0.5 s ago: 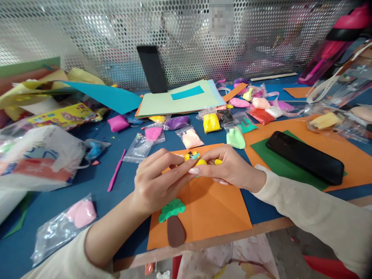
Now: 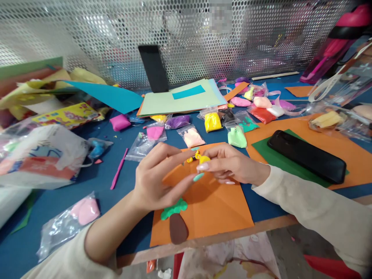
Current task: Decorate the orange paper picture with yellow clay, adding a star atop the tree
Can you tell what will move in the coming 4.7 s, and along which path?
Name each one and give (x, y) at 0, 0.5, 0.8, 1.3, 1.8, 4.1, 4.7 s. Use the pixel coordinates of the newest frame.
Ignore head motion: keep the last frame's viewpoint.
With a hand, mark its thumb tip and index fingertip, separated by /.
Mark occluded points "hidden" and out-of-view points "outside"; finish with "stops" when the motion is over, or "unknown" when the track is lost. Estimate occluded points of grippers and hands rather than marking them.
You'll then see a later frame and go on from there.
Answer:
yellow clay piece: (205, 160) (208, 183) (200, 170) (199, 169) (202, 170) hidden (34, 230)
left hand: (197, 171)/(197, 156) (205, 187)/(209, 178) (198, 174)/(198, 165) (194, 170)/(195, 174) (202, 179)/(201, 157) outside (64, 232)/(82, 186)
right hand: (197, 169)/(203, 171) (210, 192)/(212, 191) (198, 179)/(203, 180) (198, 171)/(201, 175) (196, 172)/(204, 180) (204, 158)/(211, 166) (200, 153)/(209, 167)

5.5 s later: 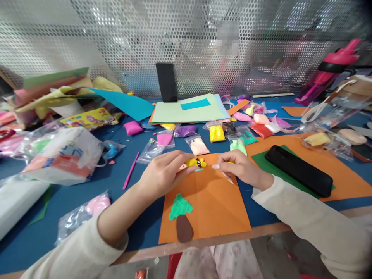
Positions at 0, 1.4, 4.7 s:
left hand: (195, 165)/(195, 157) (197, 174)/(194, 167) (160, 190)/(171, 169)
right hand: (211, 165)/(226, 175) (208, 157)/(216, 177) unknown

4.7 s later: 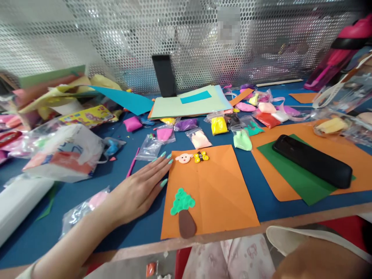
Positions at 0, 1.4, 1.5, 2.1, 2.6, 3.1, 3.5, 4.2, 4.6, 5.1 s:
yellow clay piece: hidden hidden hidden hidden hidden (201, 161) (206, 164) (211, 166) (208, 165) (209, 170)
spare yellow clay piece: hidden hidden hidden hidden (320, 204) (227, 158) (228, 161) (227, 165) (226, 163) (227, 168)
left hand: (161, 186)/(172, 164) (170, 183)/(172, 167) (170, 181)/(171, 164) (163, 188)/(170, 174) (158, 184)/(171, 169) (207, 165)/(203, 160) (208, 169)/(209, 162) (209, 177)/(208, 165) (202, 172)/(202, 167) (199, 176)/(198, 172)

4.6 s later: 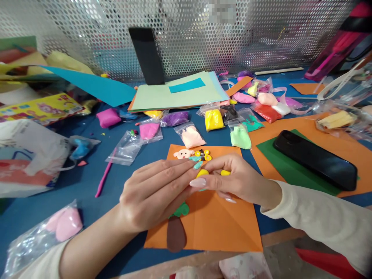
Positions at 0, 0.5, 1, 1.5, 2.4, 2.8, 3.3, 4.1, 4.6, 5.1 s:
yellow clay piece: (202, 174) (204, 178) (201, 179) (205, 198) (204, 202) (203, 204) (204, 207) (200, 200) (203, 202) (200, 196)
spare yellow clay piece: (226, 173) (226, 176) (226, 181) (229, 186) (233, 194) (232, 197) hidden hidden hidden (230, 192)
left hand: (194, 184)/(195, 176) (191, 186)/(190, 181) (198, 193)/(188, 194) (194, 204)/(193, 205) (202, 209)/(193, 202) (201, 223)/(191, 207) (201, 229)/(193, 213) (197, 217)/(189, 203) (198, 228)/(192, 208) (204, 224)/(192, 212)
right hand: (188, 190)/(198, 194) (190, 193)/(204, 197) (192, 190)/(217, 197) (203, 202)/(222, 208) (205, 205)/(217, 211) (204, 200)/(208, 206) (207, 201)/(219, 210) (208, 193)/(217, 205) (209, 195)/(227, 208) (203, 202)/(205, 200)

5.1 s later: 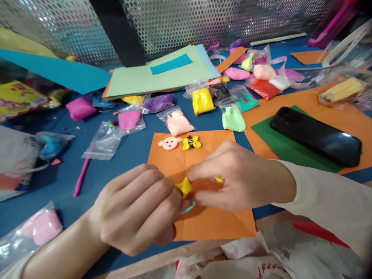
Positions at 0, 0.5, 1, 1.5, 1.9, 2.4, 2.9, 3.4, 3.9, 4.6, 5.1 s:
yellow clay piece: (185, 187) (187, 183) (193, 192) (192, 191) (186, 180) (181, 168) (181, 164) (176, 158) (191, 182) (171, 152) (178, 166)
spare yellow clay piece: (219, 180) (219, 180) (220, 182) (220, 184) (203, 173) (182, 158) hidden hidden hidden hidden hidden
left hand: (187, 218)/(176, 205) (177, 196)/(175, 191) (186, 210)/(182, 199) (185, 210)/(181, 197) (183, 190)/(178, 192) (183, 171)/(180, 147) (171, 160)/(171, 165) (172, 171)/(183, 165) (184, 194)/(191, 168) (163, 159)/(156, 126) (167, 160)/(184, 154)
right hand: (188, 193)/(192, 190) (195, 182)/(209, 194) (195, 192)/(224, 193) (197, 194)/(220, 194) unknown

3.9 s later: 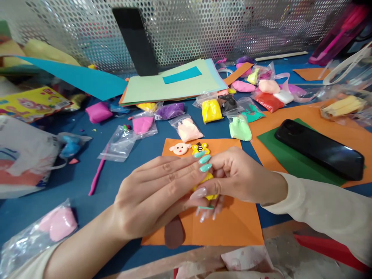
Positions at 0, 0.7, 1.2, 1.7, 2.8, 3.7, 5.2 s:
yellow clay piece: (208, 186) (190, 158) (195, 171) (206, 170) (99, 128) (167, 155) (188, 187)
spare yellow clay piece: hidden hidden hidden hidden (239, 114) (214, 146) (223, 178)
left hand: (200, 197)/(207, 173) (180, 163)/(181, 135) (183, 164)/(200, 161) (198, 182)/(211, 167) (124, 128)/(140, 122) (176, 154)/(179, 150) (200, 190)/(193, 173)
right hand: (191, 206)/(201, 196) (198, 154)/(179, 156) (190, 190)/(191, 199) (181, 185)/(184, 196) (230, 106)/(232, 125) (209, 134)/(204, 144) (183, 178)/(208, 197)

